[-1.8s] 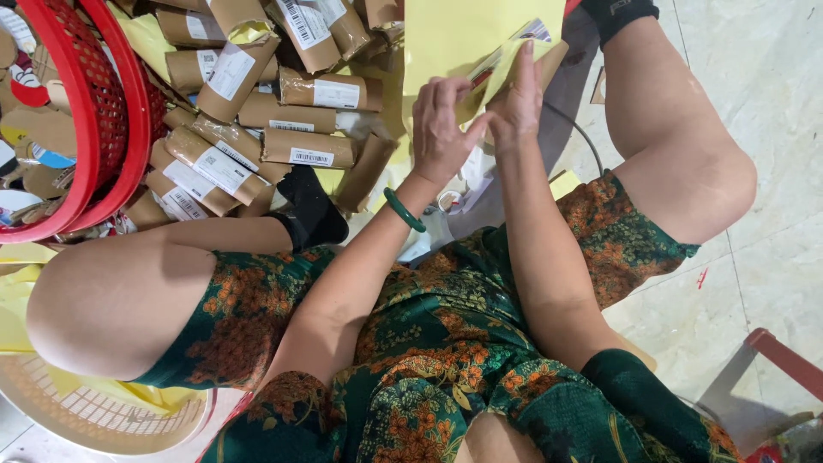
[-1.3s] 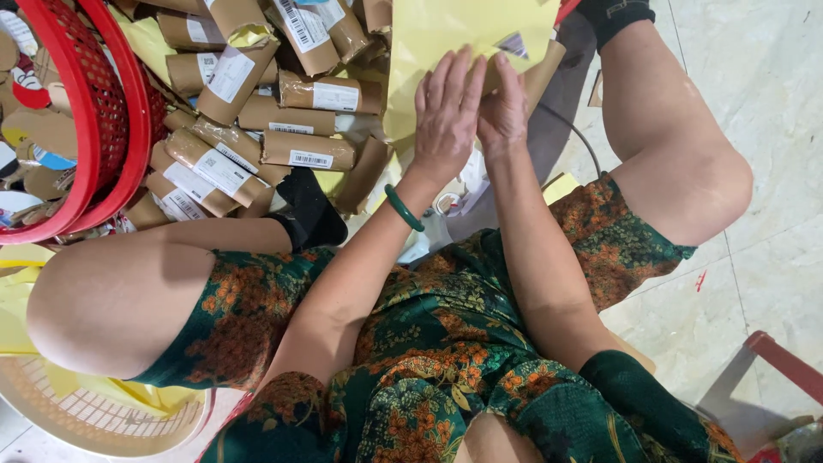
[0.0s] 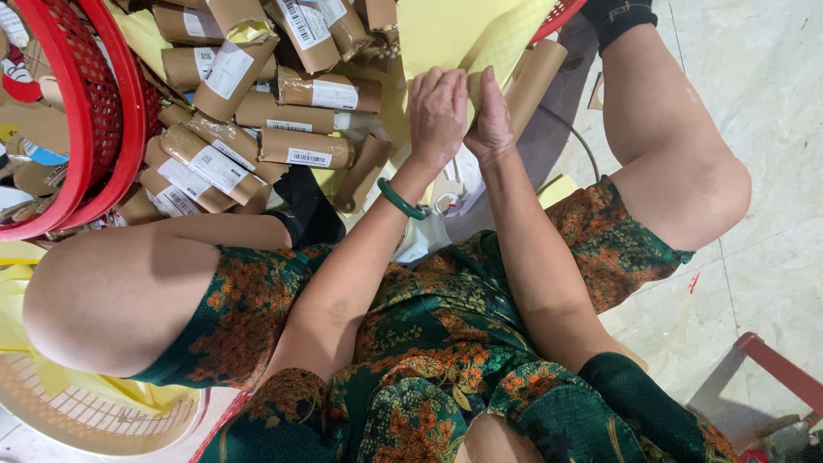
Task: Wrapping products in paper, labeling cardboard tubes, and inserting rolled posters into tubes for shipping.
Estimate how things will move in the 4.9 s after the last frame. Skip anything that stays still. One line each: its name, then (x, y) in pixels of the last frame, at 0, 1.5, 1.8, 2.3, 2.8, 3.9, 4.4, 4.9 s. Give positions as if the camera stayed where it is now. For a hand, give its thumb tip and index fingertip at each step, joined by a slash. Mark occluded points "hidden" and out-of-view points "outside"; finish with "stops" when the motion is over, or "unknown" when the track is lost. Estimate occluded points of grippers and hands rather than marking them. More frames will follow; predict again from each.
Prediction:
yellow wrapping paper sheet: (473, 45) (456, 94) (469, 96) (448, 69) (443, 82) (448, 85) (429, 82) (398, 74)
left hand: (464, 78)/(461, 72) (463, 78)/(471, 73) (471, 106)/(481, 106) (454, 67)/(449, 47) (395, 38)/(429, 33) (399, 44)/(437, 28) (418, 35)/(411, 28) (398, 33)/(400, 39)
right hand: (492, 69)/(460, 63) (499, 48)/(498, 22) (534, 41)/(532, 44) (472, 68)/(463, 56) (459, 93)/(448, 68) (454, 106)/(449, 67) (437, 108)/(434, 61) (463, 122)/(446, 91)

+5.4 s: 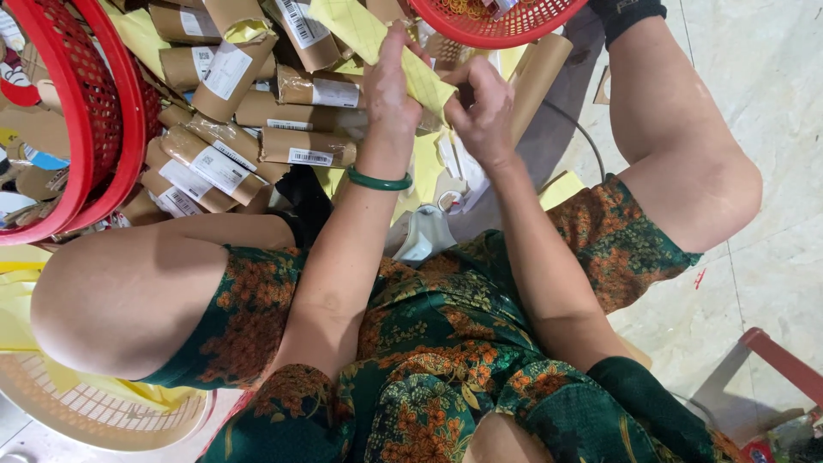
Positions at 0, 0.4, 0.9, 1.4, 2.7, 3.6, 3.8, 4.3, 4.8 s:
yellow wrapping paper sheet: (383, 51) (382, 56) (374, 47) (334, 58) (438, 102) (445, 98) (446, 98) (442, 105) (457, 115)
short labeled cardboard tube: (437, 63) (437, 63) (437, 63) (439, 82) (437, 107) (445, 105) (446, 105) (443, 111) (457, 119)
left hand: (396, 26)/(403, 40) (371, 18)/(384, 34) (390, 18)/(380, 21) (364, 41)/(352, 38) (449, 115)/(427, 77) (442, 104)/(435, 83) (432, 109)/(432, 85) (432, 107)/(427, 92) (445, 126)/(430, 117)
right hand: (442, 92)/(446, 84) (439, 122)/(435, 69) (435, 97)/(436, 77) (427, 109)/(469, 70) (443, 136)/(449, 69) (444, 105)/(460, 76) (444, 109)/(453, 89) (443, 102)/(447, 96) (452, 116)/(455, 109)

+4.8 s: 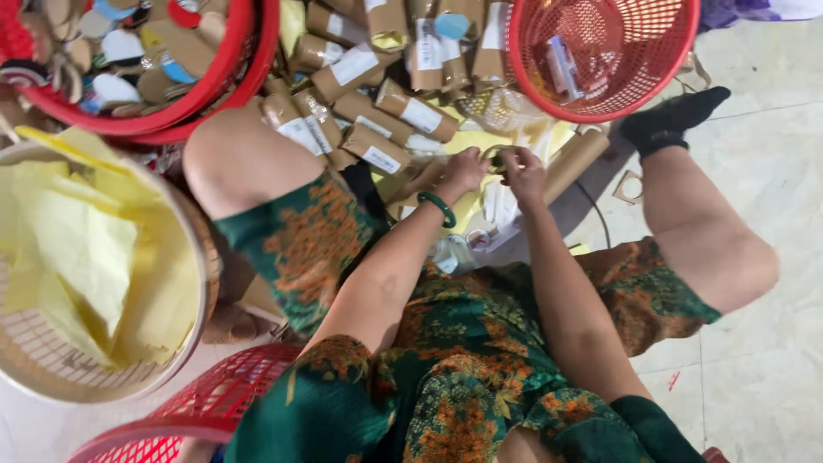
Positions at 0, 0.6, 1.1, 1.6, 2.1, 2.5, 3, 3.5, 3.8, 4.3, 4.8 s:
yellow wrapping paper sheet: (496, 159) (453, 125) stops
short labeled cardboard tube: (496, 162) (479, 127) stops
left hand: (490, 161)/(477, 150) (449, 137)/(452, 124) (446, 142)/(448, 136) (446, 145)/(432, 125) (470, 135)/(463, 123) (500, 135)/(490, 112) (423, 175)/(392, 136) (214, 431)/(138, 389) outside outside outside
right hand: (505, 151)/(507, 148) (476, 163)/(483, 145) (438, 206)/(441, 202) (491, 147)/(491, 141) (506, 144)/(498, 141) (524, 128)/(507, 125) (460, 144)/(436, 106) (223, 401)/(187, 329) (192, 452)/(160, 408) outside outside

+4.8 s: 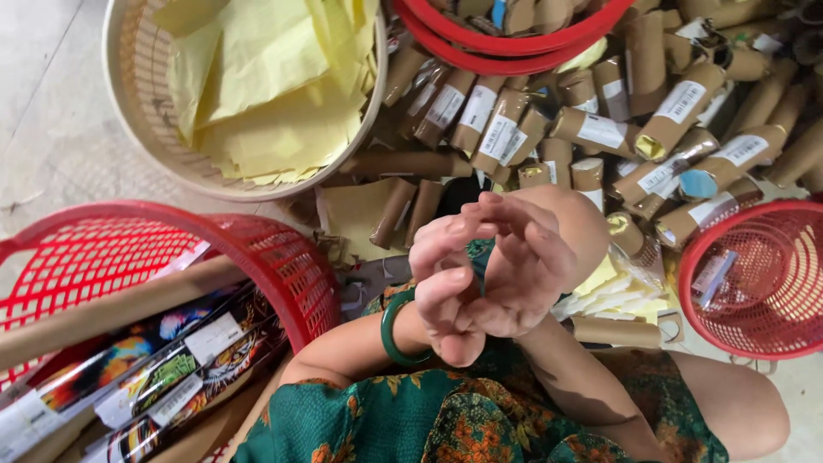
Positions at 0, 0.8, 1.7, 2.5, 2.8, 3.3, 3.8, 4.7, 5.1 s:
left hand: (445, 354)/(463, 268) (642, 310)/(678, 257) (738, 274)/(744, 270) (739, 253)/(734, 254) (749, 255)/(725, 251) (752, 255)/(724, 255) (685, 238)/(702, 233) (589, 438)/(608, 435) outside
right hand: (479, 306)/(534, 226) (640, 318)/(688, 246) (724, 272)/(778, 255) (721, 247)/(768, 236) (728, 240)/(766, 228) (717, 242)/(757, 230) (667, 251)/(712, 220) (586, 425)/(569, 331) outside/(209, 417)

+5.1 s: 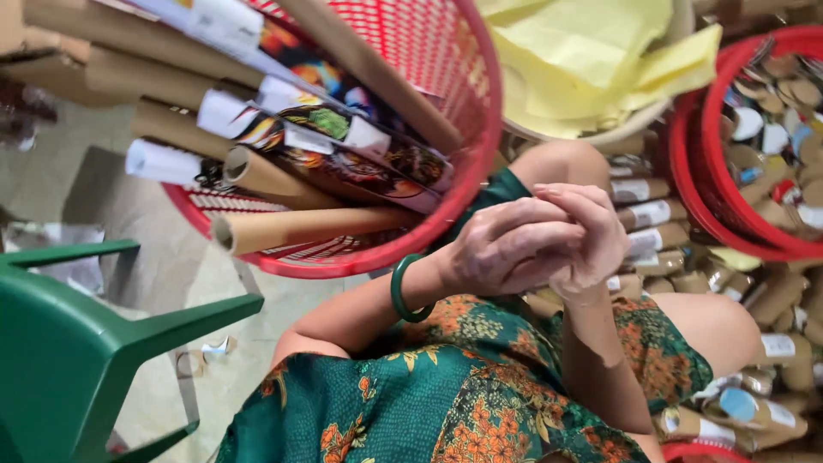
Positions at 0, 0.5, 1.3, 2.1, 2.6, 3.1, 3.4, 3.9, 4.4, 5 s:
long cardboard tube: (315, 228) (315, 228) (315, 228) (233, 164) (250, 122) (302, 51) (308, 56) (317, 63) (322, 71) (356, 73)
rolled poster with flame print: (347, 129) (347, 129) (200, 35) (257, 60) (270, 45) (332, 32) (348, 46) (338, 51) (336, 70) (365, 68)
white barcode shipping label: (368, 139) (368, 139) (226, 48) (281, 72) (292, 64) outside outside outside outside outside
left hand: (571, 261)/(577, 232) (281, 108)/(259, 84) (207, 87)/(184, 61) (244, 132)/(231, 111) (251, 128)/(250, 117) outside outside outside outside outside
right hand: (557, 253)/(565, 190) (296, 109)/(294, 87) (234, 20)/(229, 13) (291, 99)/(293, 51) (301, 85)/(302, 37) outside outside outside (345, 11)/(330, 1) (388, 20)/(358, 18)

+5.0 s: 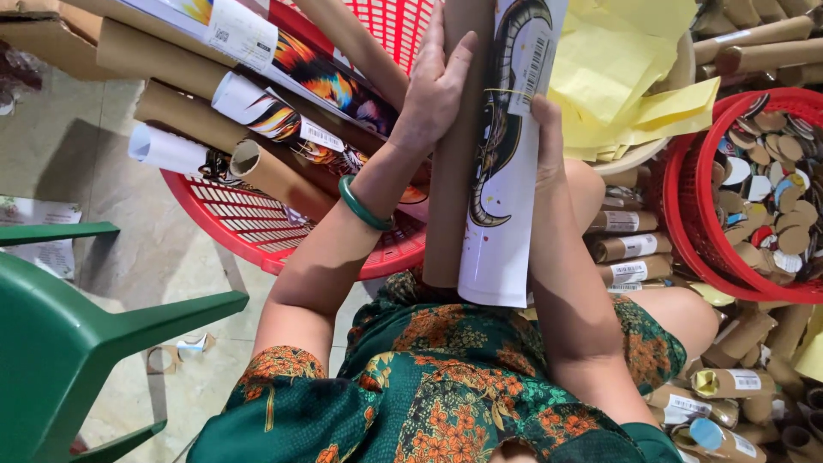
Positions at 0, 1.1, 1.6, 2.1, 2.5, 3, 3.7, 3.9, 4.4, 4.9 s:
long cardboard tube: (458, 129) (335, 16) (359, 72) (413, 69) (614, 178) outside (811, 313) (812, 301) (809, 299) (811, 289)
rolled poster with flame print: (508, 135) (385, 75) (355, 126) (376, 98) (546, 183) (733, 278) (712, 285) (723, 283) (706, 277) (711, 286)
white barcode shipping label: (531, 71) hidden hidden hidden hidden (728, 294) (715, 289) (727, 289) (712, 289) (744, 304)
left hand: (471, 40)/outside (427, 99)/(369, 52) (368, 109)/(324, 106) (355, 55)/(360, 42) (528, 72)/(589, 72) (732, 259)/(736, 239) (725, 257)/(716, 230) (736, 257)/(722, 222) (702, 246)/(707, 224) (731, 290)/(686, 217)
right hand: (543, 95)/(493, 86) (421, 69)/(413, 37) (382, 166)/(394, 109) (409, 101)/(400, 89) (612, 174)/(601, 136) (754, 362)/outside (760, 359)/(801, 327) (773, 325)/(799, 319) (739, 379)/(760, 377) (806, 315)/(817, 293)

